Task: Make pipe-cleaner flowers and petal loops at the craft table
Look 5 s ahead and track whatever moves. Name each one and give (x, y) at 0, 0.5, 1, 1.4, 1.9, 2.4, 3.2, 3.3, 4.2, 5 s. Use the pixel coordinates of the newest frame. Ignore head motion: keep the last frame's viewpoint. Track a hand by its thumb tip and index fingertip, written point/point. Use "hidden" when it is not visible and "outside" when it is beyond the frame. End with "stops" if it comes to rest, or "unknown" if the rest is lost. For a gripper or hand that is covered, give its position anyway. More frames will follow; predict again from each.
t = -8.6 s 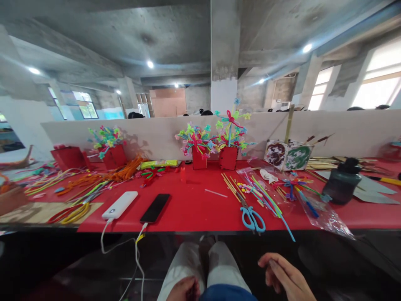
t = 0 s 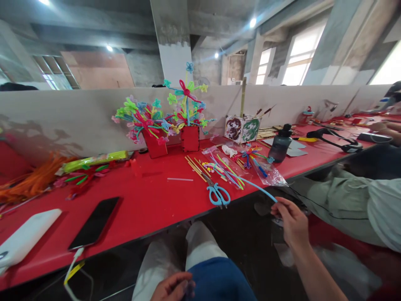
light blue pipe cleaner: (258, 187) (268, 176) (236, 148) (144, 251) (181, 264) (185, 239) (171, 251) (174, 249) (173, 235) (188, 244)
right hand: (277, 202)/(277, 199) (298, 186)/(298, 183) (277, 190)/(279, 183) (213, 258)/(206, 260) (214, 236)/(208, 226) (210, 221)/(205, 208) (177, 250)/(170, 247) (174, 254)/(168, 250) (182, 243)/(181, 244) (177, 231)/(176, 235)

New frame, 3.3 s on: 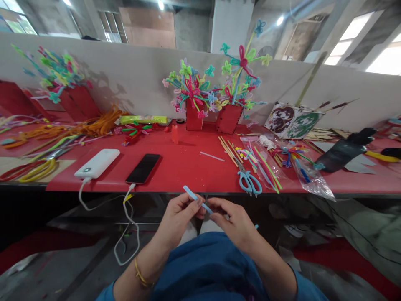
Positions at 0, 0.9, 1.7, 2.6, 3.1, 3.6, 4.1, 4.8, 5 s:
light blue pipe cleaner: (209, 210) (208, 199) (222, 211) (223, 212) (222, 212) (223, 213) (219, 213) (216, 207) (215, 206)
left hand: (202, 201)/(203, 203) (189, 195)/(196, 192) (218, 220)/(218, 225) (226, 225)/(226, 236) (225, 220)/(227, 230) (227, 226)/(231, 236) (225, 222)/(227, 237) (221, 219)/(222, 218) (220, 216)/(220, 217)
right hand: (214, 214)/(207, 209) (219, 209)/(216, 209) (221, 197)/(219, 200) (222, 195)/(220, 198) (221, 195)/(220, 198) (220, 197)/(218, 200) (223, 217)/(210, 215) (214, 214)/(213, 212) (213, 211)/(212, 211)

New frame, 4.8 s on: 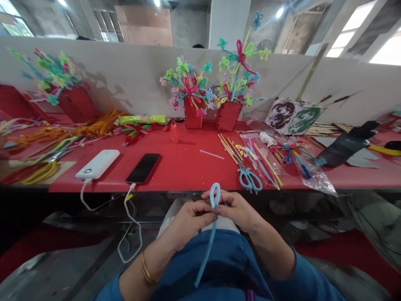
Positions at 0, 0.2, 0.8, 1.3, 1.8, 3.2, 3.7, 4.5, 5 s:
light blue pipe cleaner: (215, 205) (213, 203) (200, 192) (205, 195) (209, 203) (208, 198) (203, 187) (201, 185) (192, 182)
left hand: (219, 217)/(221, 216) (219, 213)/(219, 214) (205, 197)/(205, 198) (212, 208)/(211, 210) (209, 218)/(205, 218) (211, 210)/(211, 215) (208, 200)/(209, 202) (208, 198)/(210, 200) (203, 193)/(206, 187)
right hand: (213, 212)/(211, 209) (212, 208)/(210, 209) (209, 208)/(206, 208) (213, 198)/(208, 198) (214, 194)/(205, 196) (209, 193)/(210, 195) (209, 190)/(207, 187) (213, 188)/(207, 190) (205, 197)/(204, 202)

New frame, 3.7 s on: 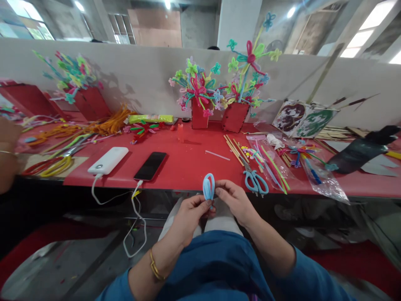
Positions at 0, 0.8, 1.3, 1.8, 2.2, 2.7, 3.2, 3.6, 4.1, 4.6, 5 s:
light blue pipe cleaner: (209, 187) (207, 185) (199, 182) (198, 186) (196, 186) (196, 191) (195, 193) (198, 199) (201, 204) (202, 202) (193, 195)
left hand: (214, 200)/(215, 202) (214, 198)/(215, 201) (209, 192)/(212, 187) (209, 196)/(211, 194) (208, 195)/(209, 193) (210, 195)/(210, 196) (210, 195)/(208, 199) (214, 203)/(214, 205) (217, 212)/(217, 214) (216, 207)/(214, 209) (209, 195)/(208, 197)
right hand: (216, 190)/(213, 187) (219, 188)/(213, 190) (211, 197)/(210, 202) (210, 198)/(212, 204) (209, 198)/(208, 200) (214, 199)/(212, 203) (217, 201)/(214, 202) (221, 206)/(220, 209) (220, 209)/(222, 214) (224, 209)/(219, 211) (216, 203)/(212, 206)

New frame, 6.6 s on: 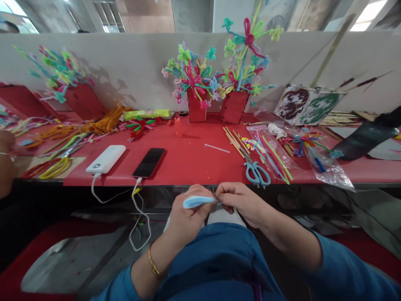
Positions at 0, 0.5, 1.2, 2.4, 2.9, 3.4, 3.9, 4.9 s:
light blue pipe cleaner: (198, 201) (194, 187) (195, 184) (197, 184) (194, 173) (183, 166) (182, 167) (168, 181)
left hand: (214, 201)/(218, 205) (211, 189)/(211, 192) (208, 187)/(207, 192) (188, 178)/(190, 180) (180, 183)/(182, 181) (178, 195)/(181, 194) (189, 204)/(192, 205) (178, 186)/(178, 186)
right hand: (219, 201)/(219, 204) (219, 197)/(214, 194) (215, 191)/(214, 196) (210, 188)/(211, 193) (205, 180)/(205, 184) (191, 169)/(193, 173) (192, 171)/(193, 170) (190, 186)/(188, 185)

